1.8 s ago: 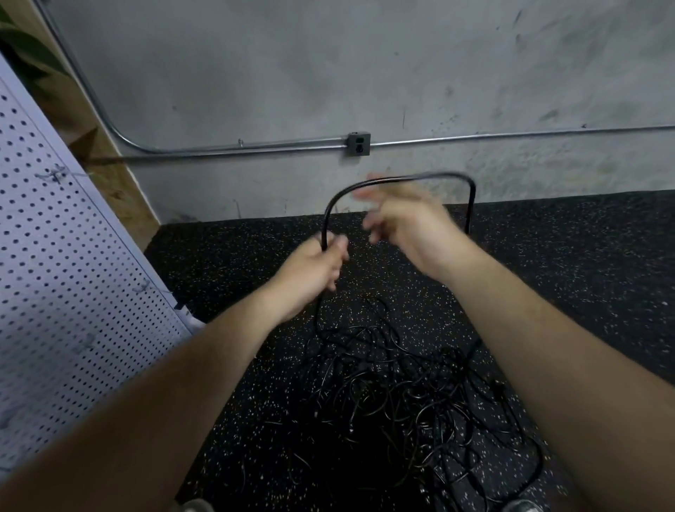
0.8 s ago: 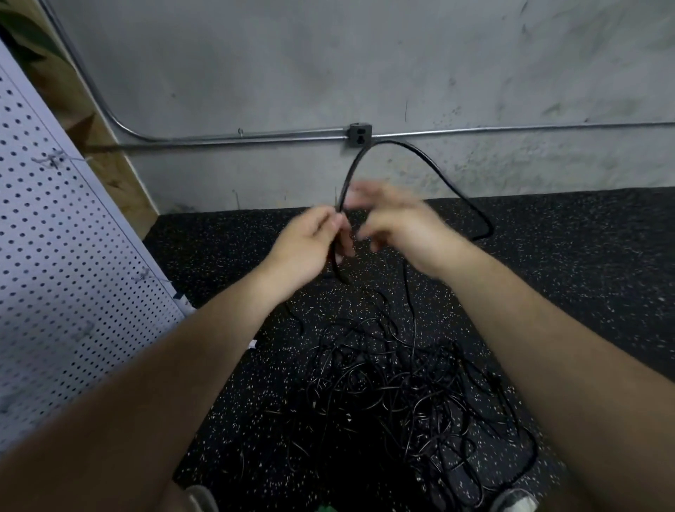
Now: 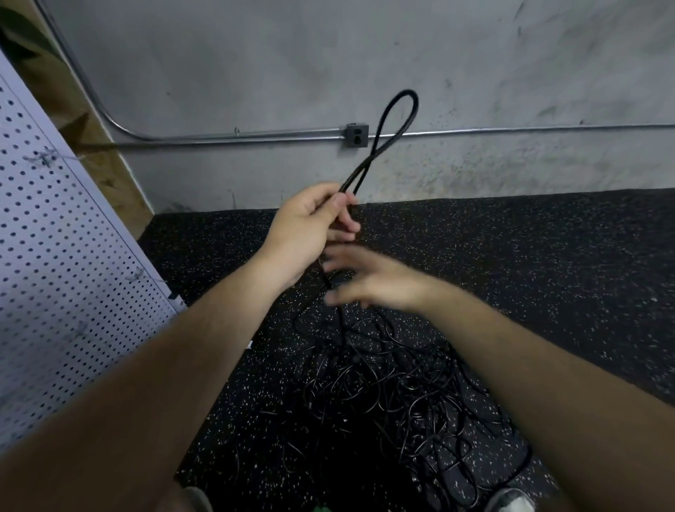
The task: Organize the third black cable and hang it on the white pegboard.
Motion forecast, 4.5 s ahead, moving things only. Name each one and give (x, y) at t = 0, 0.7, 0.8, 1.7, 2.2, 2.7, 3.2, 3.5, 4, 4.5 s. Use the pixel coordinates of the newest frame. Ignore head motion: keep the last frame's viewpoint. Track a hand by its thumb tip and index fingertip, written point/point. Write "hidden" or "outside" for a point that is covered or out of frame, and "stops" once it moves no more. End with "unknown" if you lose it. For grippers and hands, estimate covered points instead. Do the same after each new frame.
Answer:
black power cable: (335, 216) (328, 256) (332, 258) (364, 220) (369, 208) (363, 179) (343, 199) (294, 192) (311, 253) (329, 193)
left hand: (338, 200)/(353, 203) (326, 200)/(337, 216) (333, 197)/(347, 206) (359, 209)/(353, 199) (362, 237)/(367, 252) (328, 244)/(321, 268) (282, 167)/(297, 179) (268, 182)/(280, 163) (310, 201)/(329, 191) (267, 191)/(282, 180)
right hand: (328, 299)/(320, 259) (337, 286)/(322, 255) (329, 290)/(321, 290) (350, 232)/(347, 248) (358, 208)/(348, 218) (419, 158)/(413, 176) (358, 267)/(355, 277) (348, 279)/(352, 279) (326, 244)/(337, 244) (388, 242)/(398, 261)

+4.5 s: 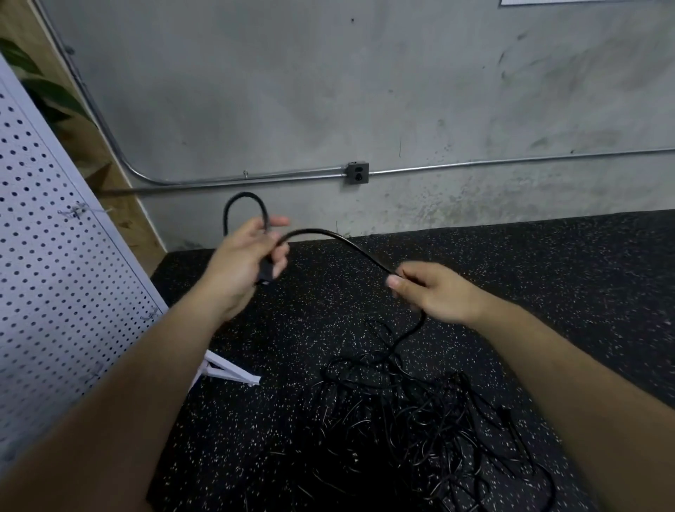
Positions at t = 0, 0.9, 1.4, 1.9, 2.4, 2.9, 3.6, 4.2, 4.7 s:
black power cable: (332, 235) (332, 223) (340, 267) (361, 272) (367, 260) (376, 260) (386, 282) (375, 268) (362, 271)
left hand: (275, 236)/(289, 226) (299, 237)/(323, 263) (344, 276)/(357, 276) (349, 290)/(356, 309) (385, 293)/(370, 276) (376, 296)/(385, 297) (405, 298)/(373, 325) (361, 270)/(372, 280) (349, 268)/(360, 282)
right hand: (388, 279)/(399, 297) (394, 244)/(392, 251) (373, 230)/(355, 255) (343, 249)/(360, 242) (351, 220)/(359, 223) (352, 235)/(373, 217) (350, 219)/(377, 235) (384, 168)/(362, 232) (373, 217)/(358, 226)

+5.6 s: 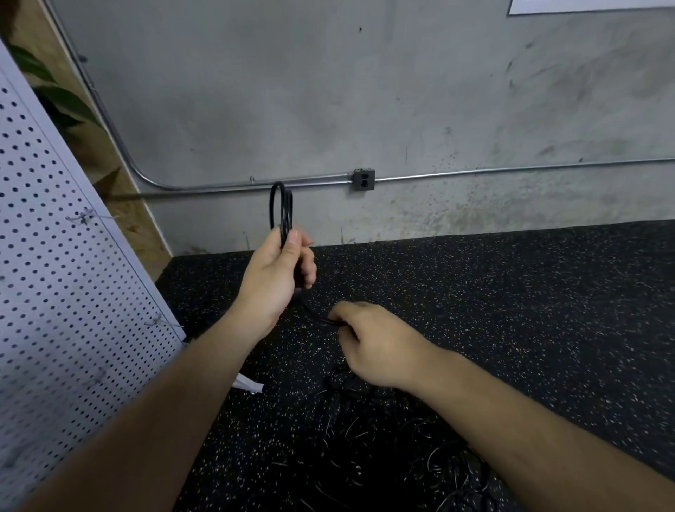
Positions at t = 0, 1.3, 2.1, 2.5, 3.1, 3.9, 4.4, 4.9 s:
black power cable: (290, 248) (333, 285) (337, 280) (343, 285) (344, 289) (346, 279) (262, 248) (289, 258)
left hand: (295, 233)/(311, 247) (340, 261)/(347, 290) (309, 237)/(304, 270) (306, 246)/(329, 269) (315, 247)/(340, 259) (325, 242)/(344, 244) (211, 217)/(238, 224) (268, 220)/(285, 238)
right hand: (342, 327)/(326, 315) (371, 269)/(368, 275) (369, 253)/(346, 269) (381, 255)/(354, 269) (379, 249)/(351, 274) (363, 247)/(333, 274) (348, 346)/(347, 361) (343, 335)/(351, 345)

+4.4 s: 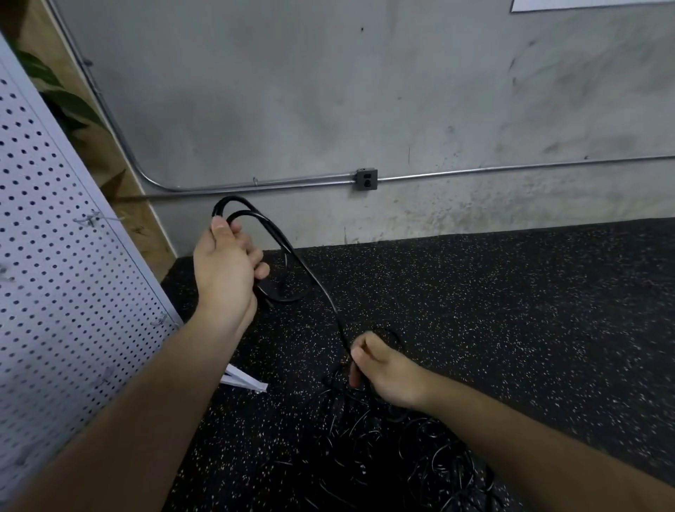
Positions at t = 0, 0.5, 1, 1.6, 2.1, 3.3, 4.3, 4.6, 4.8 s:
black power cable: (266, 248) (292, 258) (351, 292) (335, 277) (332, 287) (339, 298) (322, 310) stops
left hand: (215, 218)/(242, 225) (272, 221)/(288, 238) (357, 274)/(356, 297) (313, 239)/(324, 261) (302, 225)/(311, 253) (320, 237)/(327, 275) (306, 231)/(329, 250) (310, 239)/(329, 255) (308, 234)/(325, 255)
right hand: (352, 345)/(350, 360) (346, 335)/(354, 344) (336, 306)/(364, 287) (406, 273)/(403, 285) (384, 278)/(382, 292) (362, 256)/(352, 279) (281, 361)/(311, 273) (293, 353)/(302, 312) (298, 338)/(311, 305)

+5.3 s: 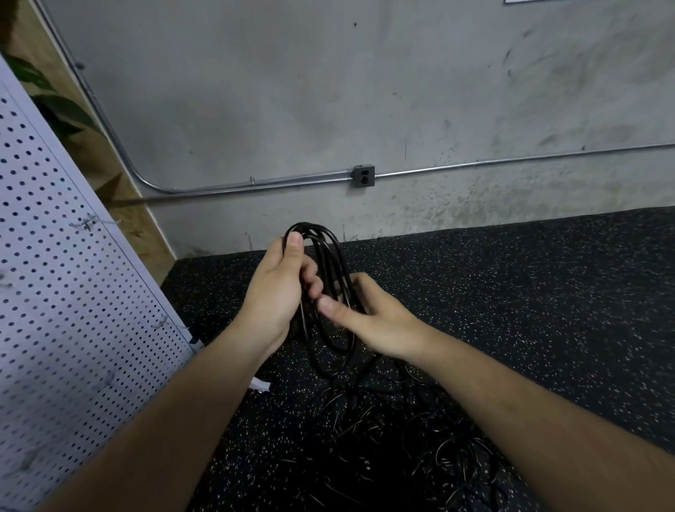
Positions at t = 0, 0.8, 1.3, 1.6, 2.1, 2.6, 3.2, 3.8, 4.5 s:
black power cable: (325, 296) (257, 256) (334, 301) (338, 294) (335, 307) (299, 262) (280, 280) (310, 284) (333, 315)
left hand: (294, 229)/(308, 256) (232, 206)/(249, 206) (347, 266)/(357, 273) (339, 244)/(346, 260) (338, 259)/(352, 285) (253, 207)/(265, 221) (289, 230)/(308, 248) (296, 233)/(303, 252) (368, 284)/(351, 290)
right hand: (317, 306)/(332, 286) (346, 368)/(326, 359) (327, 315)/(380, 291) (359, 294)/(373, 287) (375, 260)/(367, 260) (354, 333)/(352, 354) (319, 346)/(300, 341) (391, 285)/(397, 288) (378, 264)/(375, 270)

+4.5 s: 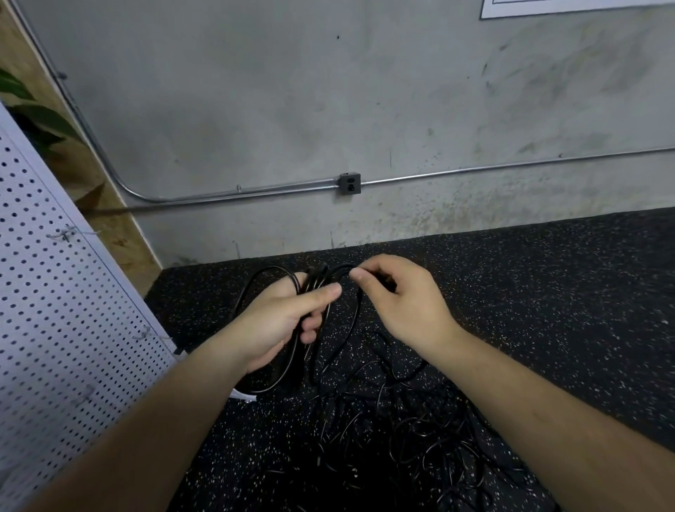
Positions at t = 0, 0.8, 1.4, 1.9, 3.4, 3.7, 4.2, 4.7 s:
black power cable: (311, 322) (334, 354) (329, 317) (343, 295) (342, 304) (318, 287) (246, 259) (270, 265)
left hand: (344, 290)/(329, 297) (345, 367)/(333, 356) (325, 267)/(325, 271) (330, 276)/(328, 291) (332, 274)/(347, 286) (300, 254)/(307, 267) (221, 224)/(228, 239) (273, 244)/(277, 263)
right hand: (354, 271)/(353, 277) (319, 349)/(296, 302) (338, 265)/(337, 277) (372, 219)/(362, 248) (364, 239)/(351, 267) (337, 276)/(336, 277) (323, 351)/(332, 359) (315, 336)/(296, 333)

